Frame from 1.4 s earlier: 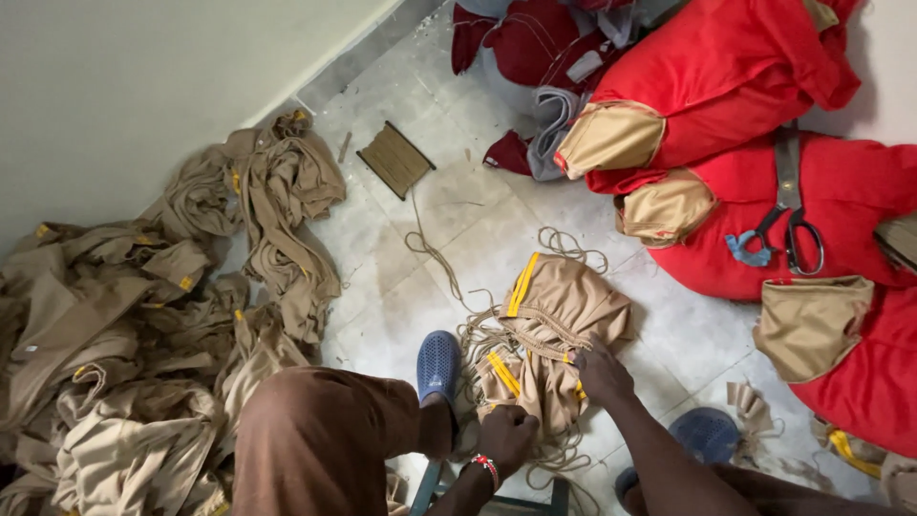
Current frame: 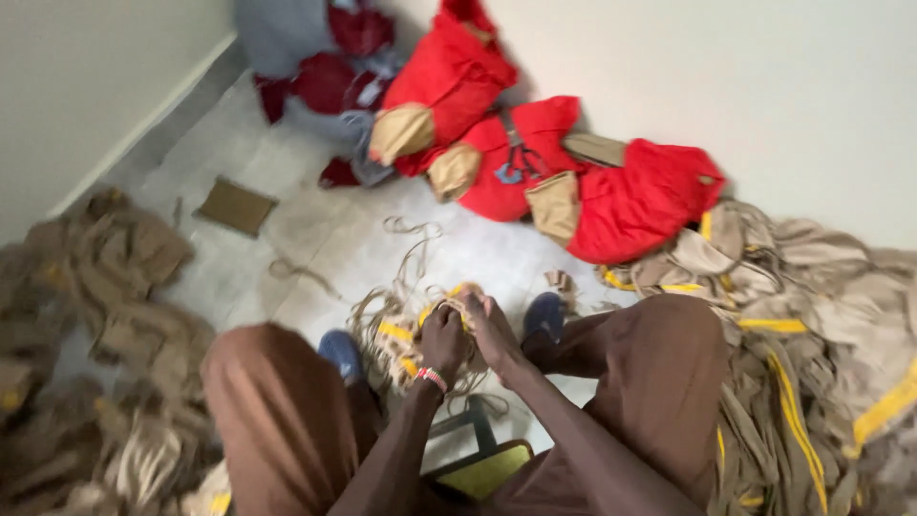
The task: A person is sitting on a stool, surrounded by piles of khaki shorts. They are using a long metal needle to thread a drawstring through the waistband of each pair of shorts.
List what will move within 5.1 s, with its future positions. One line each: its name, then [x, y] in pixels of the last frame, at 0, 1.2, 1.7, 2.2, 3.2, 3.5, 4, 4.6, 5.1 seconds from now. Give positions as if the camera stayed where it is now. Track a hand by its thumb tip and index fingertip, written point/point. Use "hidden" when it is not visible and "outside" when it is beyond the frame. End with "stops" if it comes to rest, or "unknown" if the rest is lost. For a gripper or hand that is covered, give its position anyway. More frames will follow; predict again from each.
khaki shorts with yellow stripes: [427, 330] [446, 332] outside outside hidden hidden hidden hidden hidden
long khaki drawstring cord: [394, 330] [394, 330] [462, 361] [454, 356] [427, 365] [404, 348] [400, 352] stops
left hand: [455, 315]/[462, 323] [486, 347]/[489, 350] [577, 328]/[576, 333] [503, 350]/[501, 353] [421, 343]/[425, 319] [451, 319]/[461, 320] [465, 326]/[457, 328] [465, 333]/[465, 338] [460, 342]/[461, 347]
right hand: [468, 291]/[463, 306] [521, 315]/[521, 313] outside outside [456, 313]/[451, 313] [471, 312]/[467, 304] [459, 316]/[456, 315] [459, 319]/[457, 323] [456, 322]/[455, 324]

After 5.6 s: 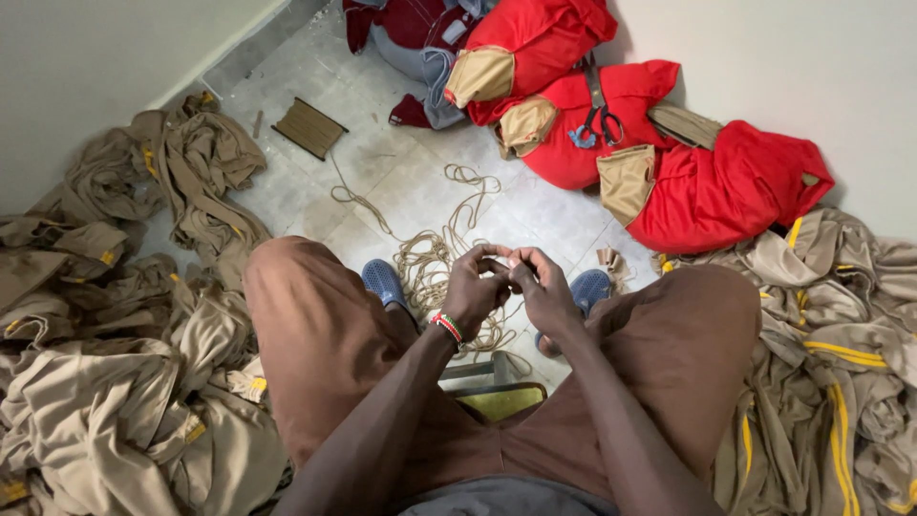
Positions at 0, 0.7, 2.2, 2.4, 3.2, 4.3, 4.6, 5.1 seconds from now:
khaki shorts with yellow stripes: hidden hidden [745, 324] [785, 263] [553, 165] [372, 219] [446, 256] [491, 298]
long metal needle: [504, 267] [611, 236] hidden hidden hidden hidden [500, 223] [514, 227]
long khaki drawstring cord: [441, 280] [455, 283] [498, 283] [560, 256] [443, 302] [435, 305] [452, 332] [444, 322]
left hand: [514, 275]/[510, 256] [522, 287]/[520, 277] unknown
right hand: [514, 263]/[508, 270] [599, 246]/[624, 221] [779, 332]/[790, 330] [732, 219]/[718, 215] [805, 111]/[787, 88] [567, 245]/[573, 236] [489, 270]/[516, 246] [524, 259]/[538, 245]

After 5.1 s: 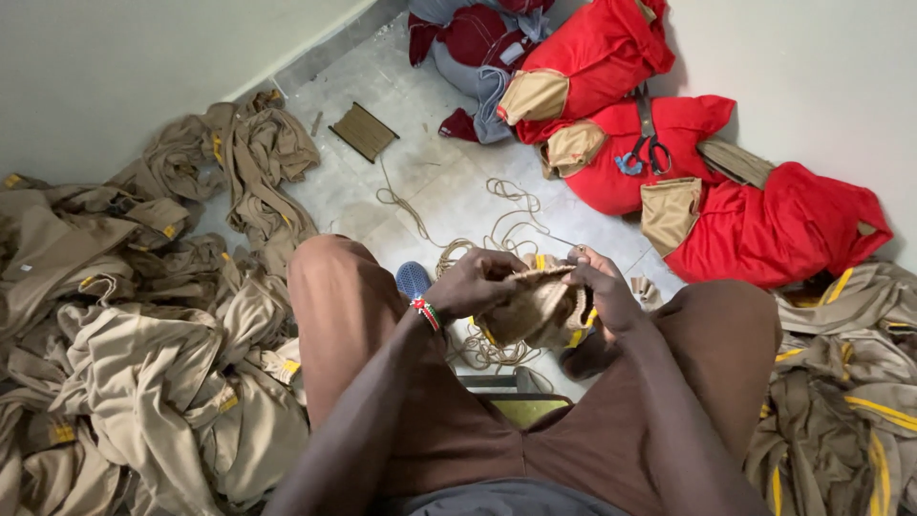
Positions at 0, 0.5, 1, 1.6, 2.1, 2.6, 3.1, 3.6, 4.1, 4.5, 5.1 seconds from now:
khaki shorts with yellow stripes: [533, 304] [453, 280] [522, 325] [532, 316] [523, 320] [515, 323] [507, 323] [532, 307] [545, 303] [544, 316] [548, 298]
long metal needle: [562, 241] [747, 247] [570, 244] [595, 240] [565, 275] [540, 288] [513, 286] [532, 262] hidden hidden hidden
long khaki drawstring cord: [484, 322] [495, 326] [501, 260] [481, 254] [482, 253] [480, 250] [475, 245] [467, 253] [469, 254] [470, 260] [477, 266]
left hand: [516, 290]/[528, 279] [408, 246]/[433, 224] [490, 284]/[510, 254] [530, 303]/[546, 273] [526, 303]/[545, 273] [520, 308]/[541, 280] [520, 300]/[540, 280] [540, 275]/[541, 268] [532, 272]/[534, 271] [558, 293]/[547, 299] [515, 267]/[526, 254]
right hand: [568, 272]/[582, 260] [683, 254]/[690, 259] [548, 266]/[573, 260] [623, 244]/[610, 278] [592, 256]/[602, 300] [564, 279]/[579, 311] [533, 293]/[534, 296] [539, 266]/[542, 264] [573, 251]/[575, 267] [579, 242]/[547, 280] [565, 266]/[572, 277]

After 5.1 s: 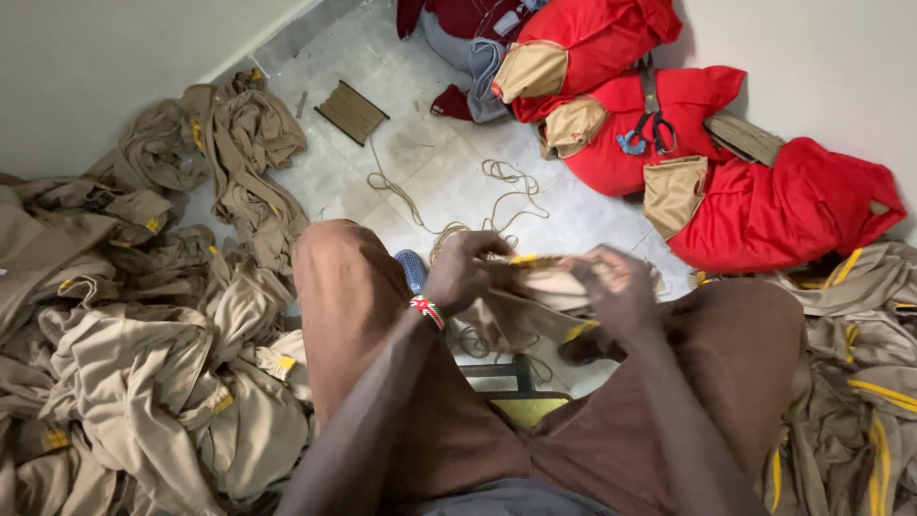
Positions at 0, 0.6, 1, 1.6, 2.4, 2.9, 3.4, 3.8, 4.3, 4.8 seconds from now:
khaki shorts with yellow stripes: [542, 298] [540, 311] [539, 314] [544, 315] [551, 319] [529, 285] [553, 323] [541, 326] [549, 305] [550, 316]
long khaki drawstring cord: [466, 265] [454, 247] [464, 255] [459, 255] stops
left hand: [506, 265]/[518, 252] [519, 282]/[528, 266] [535, 289]/[544, 283] [536, 290]/[537, 286] [548, 278]/[533, 309] [518, 256]/[522, 273] [528, 279]/[529, 273] [547, 282]/[544, 274] [522, 274]/[532, 269] [536, 287]/[538, 286]
right hand: [560, 264]/[567, 275] [543, 281]/[549, 266] [530, 278]/[538, 259] [567, 268]/[572, 271] [602, 232]/[541, 270] [569, 265]/[580, 233] [550, 272]/[551, 266] [545, 271]/[561, 262] [593, 262]/[596, 269] [588, 270]/[585, 281]

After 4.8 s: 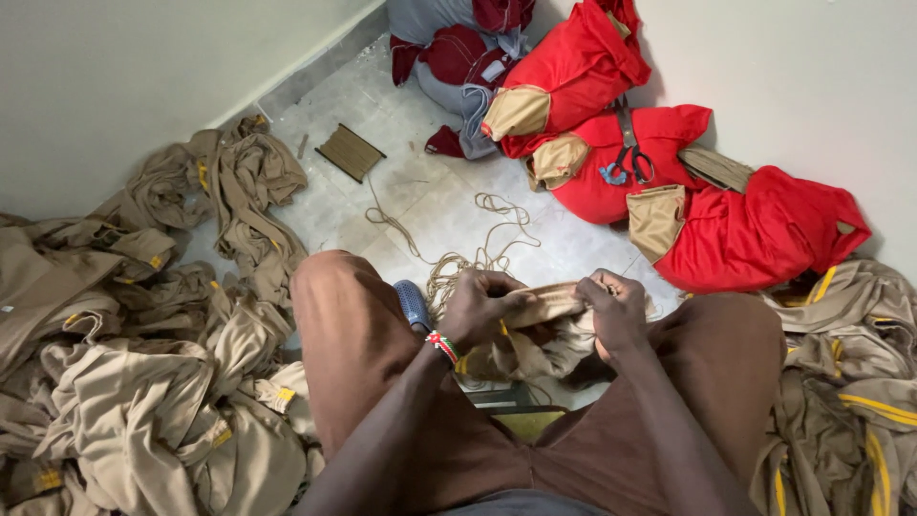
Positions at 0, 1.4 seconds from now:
khaki shorts with yellow stripes: [545, 330] [555, 309]
left hand: [530, 303]/[532, 302] [525, 301]/[511, 342]
right hand: [578, 287]/[576, 296] [624, 269]/[634, 248]

